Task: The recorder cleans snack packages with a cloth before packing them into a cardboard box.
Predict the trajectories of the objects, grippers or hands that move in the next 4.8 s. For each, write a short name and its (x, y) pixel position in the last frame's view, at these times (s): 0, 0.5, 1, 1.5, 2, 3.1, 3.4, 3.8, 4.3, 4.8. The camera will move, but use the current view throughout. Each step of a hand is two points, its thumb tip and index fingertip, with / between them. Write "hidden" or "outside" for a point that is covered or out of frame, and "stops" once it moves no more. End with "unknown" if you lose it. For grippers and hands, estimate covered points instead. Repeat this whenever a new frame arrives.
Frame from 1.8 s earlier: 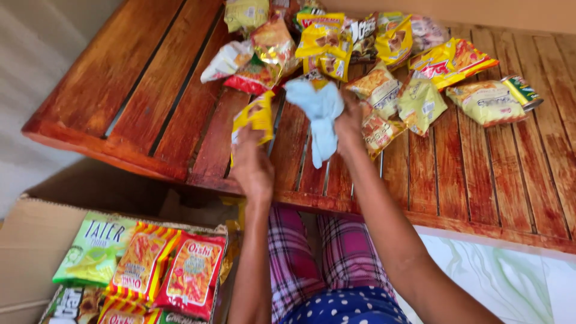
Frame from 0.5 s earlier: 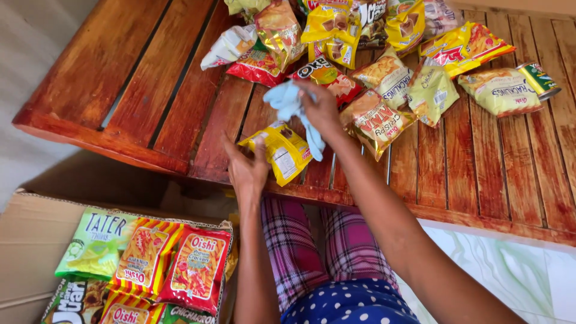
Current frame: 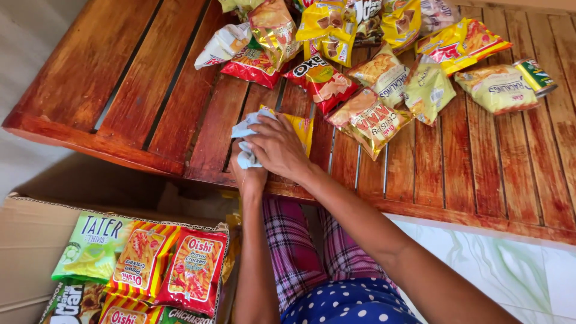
light blue cloth: (249, 133) (290, 122) (299, 104) (260, 145) (285, 128) (285, 146) (312, 115) (372, 82) (355, 94) (355, 94)
yellow Loaded snack packet: (293, 131) (276, 140) (264, 139) (296, 134) (283, 155) (286, 157) (270, 145) (286, 139) (291, 154) (293, 157)
left hand: (263, 144)/(252, 135) (274, 149)/(246, 138) (253, 146)/(246, 145) (257, 159)/(254, 152) (272, 169)/(265, 181) (260, 132)/(260, 129) (234, 134)/(235, 137) (248, 120)/(257, 126) (263, 126)/(270, 133) (261, 130)/(270, 138)
right hand: (251, 148)/(248, 141) (293, 116)/(291, 111) (310, 80)/(304, 80) (258, 151)/(252, 142) (286, 113)/(289, 113) (278, 123)/(281, 121) (313, 94)/(314, 93) (328, 83)/(331, 67) (291, 125)/(287, 129) (309, 111)/(296, 128)

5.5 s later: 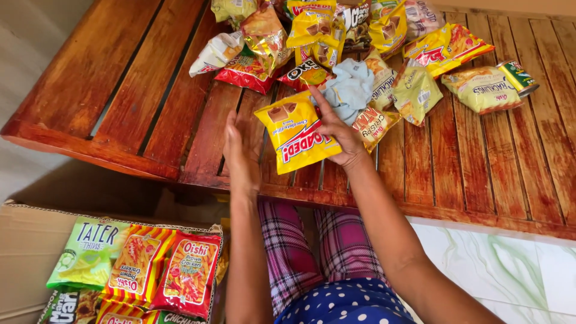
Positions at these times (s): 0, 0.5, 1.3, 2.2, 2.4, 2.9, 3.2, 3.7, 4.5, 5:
yellow Loaded snack packet: (297, 131) (292, 151) (289, 153) (284, 142) (283, 143) (282, 143) (281, 132) (284, 129) (278, 117) (265, 80)
left hand: (232, 126)/(239, 107) (268, 127)/(273, 127) (256, 127)/(264, 130) (241, 120)/(252, 134) (240, 122)/(247, 136) (235, 126)/(247, 139) (239, 134)/(249, 146) (243, 132)/(256, 141) (230, 126)/(233, 133) (200, 110)/(200, 115)
right hand: (320, 130)/(307, 91) (296, 115)/(294, 119) (303, 112)/(295, 121) (307, 110)/(306, 121) (313, 106)/(313, 122) (313, 103)/(310, 124) (316, 93)/(308, 111) (320, 89)/(307, 100) (302, 102)/(304, 113) (290, 75)/(294, 89)

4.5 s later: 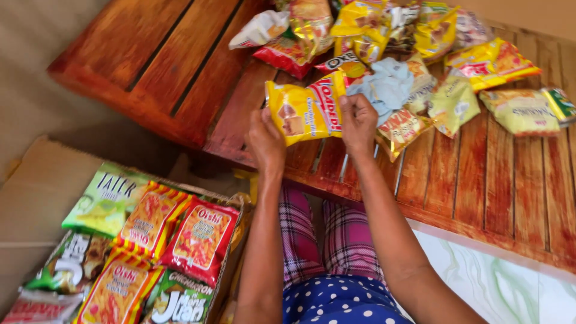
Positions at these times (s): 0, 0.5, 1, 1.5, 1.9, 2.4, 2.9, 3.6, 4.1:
yellow Loaded snack packet: (307, 110) (304, 70) (159, 79) outside outside outside outside outside outside
left hand: (266, 109)/(267, 117) (245, 87)/(242, 93) (48, 142)/(47, 149) outside outside outside outside outside (1, 286)/outside
right hand: (341, 98)/(340, 109) (335, 68)/(336, 83) (181, 81)/(195, 98) outside/(14, 220) outside outside outside outside (36, 233)/(61, 229)

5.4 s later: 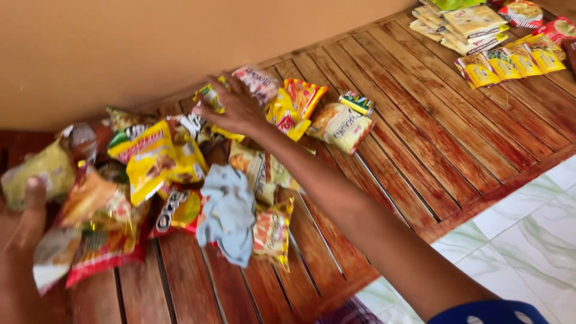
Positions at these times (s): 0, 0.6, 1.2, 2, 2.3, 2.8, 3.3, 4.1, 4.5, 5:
light blue cloth: (227, 212) (227, 212) (227, 212) (227, 212) (227, 212) (227, 212) (238, 214) (175, 238) (179, 226) (152, 251)
brown Mang Juan chicharron packet: (87, 140) (87, 140) (87, 140) (87, 140) (108, 89) (225, 134) (213, 160) (170, 268) (172, 286) (187, 289)
pale yellow Cracklings packet: (38, 176) (118, 124) (160, 120) (151, 125) stops
gold Crispy Patata packet: hidden (72, 118) (72, 118) (86, 114) (35, 97) (123, 164) (114, 207) (87, 212) stops
brown Mang Juan chicharron packet: (189, 128) (192, 114) (229, 115) (227, 98) stops
left hand: (37, 179)/(17, 172) (144, 136)/(120, 121) (213, 137)/(185, 113) (128, 117)/(132, 106) (81, 97)/(81, 79) (204, 163)/(197, 131) (194, 192)/(182, 163) (177, 284)/(174, 260) (146, 275)/(161, 272) (153, 281)/(140, 270)
right hand: (194, 113)/(208, 74) (196, 133)/(193, 109) (240, 117)/(238, 99) (247, 161)/(242, 148) (249, 162)/(243, 148) (232, 130)/(241, 93) (248, 294)/(224, 247) (177, 295)/(153, 269) (177, 274)/(157, 258) (168, 294)/(127, 287)

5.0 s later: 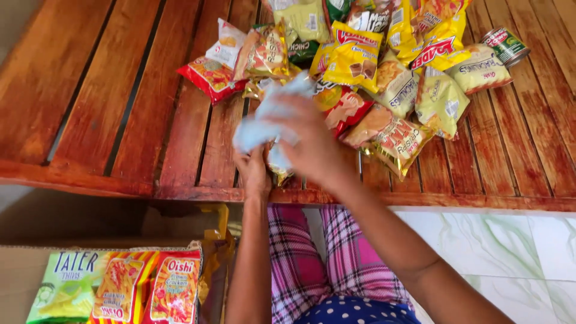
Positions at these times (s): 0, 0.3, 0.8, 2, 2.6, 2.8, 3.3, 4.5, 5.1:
light blue cloth: (268, 119) (248, 144) (295, 111) (247, 134) (292, 129) (313, 131) (233, 149) (287, 115) (251, 132)
brown Mang Juan chicharron packet: (277, 162) (292, 127) (274, 137) (285, 138) (264, 146) (270, 154) (289, 149) (277, 150) (270, 139)
left hand: (262, 140)/(254, 129) (237, 156)/(257, 139) (249, 132)/(253, 120) (239, 154)/(231, 141) (241, 150)/(233, 144) (242, 149)/(235, 149) (228, 157)/(249, 145) (246, 152)/(238, 151) (253, 151)/(235, 136)
right hand: (283, 140)/(265, 117) (242, 159)/(237, 143) (304, 120)/(288, 99) (243, 146)/(240, 133) (297, 124)/(294, 124) (314, 115)/(310, 112) (222, 173)/(225, 150) (283, 98)/(276, 73) (255, 128)/(246, 124)

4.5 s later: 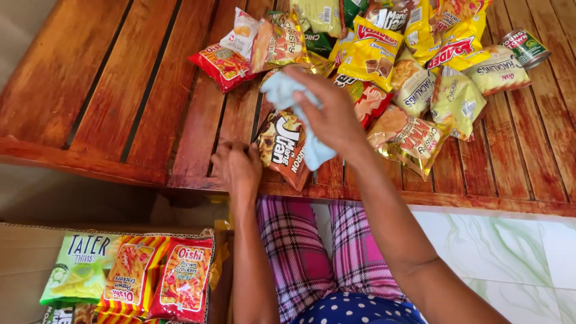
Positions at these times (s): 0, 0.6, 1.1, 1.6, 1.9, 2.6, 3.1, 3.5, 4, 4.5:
light blue cloth: (297, 112) (258, 128) (272, 122) (273, 120) (274, 136) (307, 121) (322, 96) (249, 130) (282, 122) (297, 112)
brown Mang Juan chicharron packet: (284, 147) (278, 136) (275, 143) (281, 157) (272, 159) (226, 108) (278, 137) (295, 133) (273, 143) (285, 160)
left hand: (253, 148)/(245, 147) (260, 147)/(243, 131) (253, 148)/(240, 133) (255, 142)/(256, 144) (247, 147)/(246, 151) (242, 138)/(248, 122) (249, 125)/(244, 133) (244, 128)/(239, 127) (248, 132)/(245, 138) (254, 146)/(241, 137)
right hand: (294, 95)/(289, 69) (263, 124)/(254, 120) (269, 101)/(260, 97) (271, 103)/(260, 88) (277, 132)/(269, 123) (310, 103)/(304, 95) (330, 77)/(320, 63) (255, 138)/(247, 130) (286, 113)/(276, 110) (300, 100)/(290, 95)

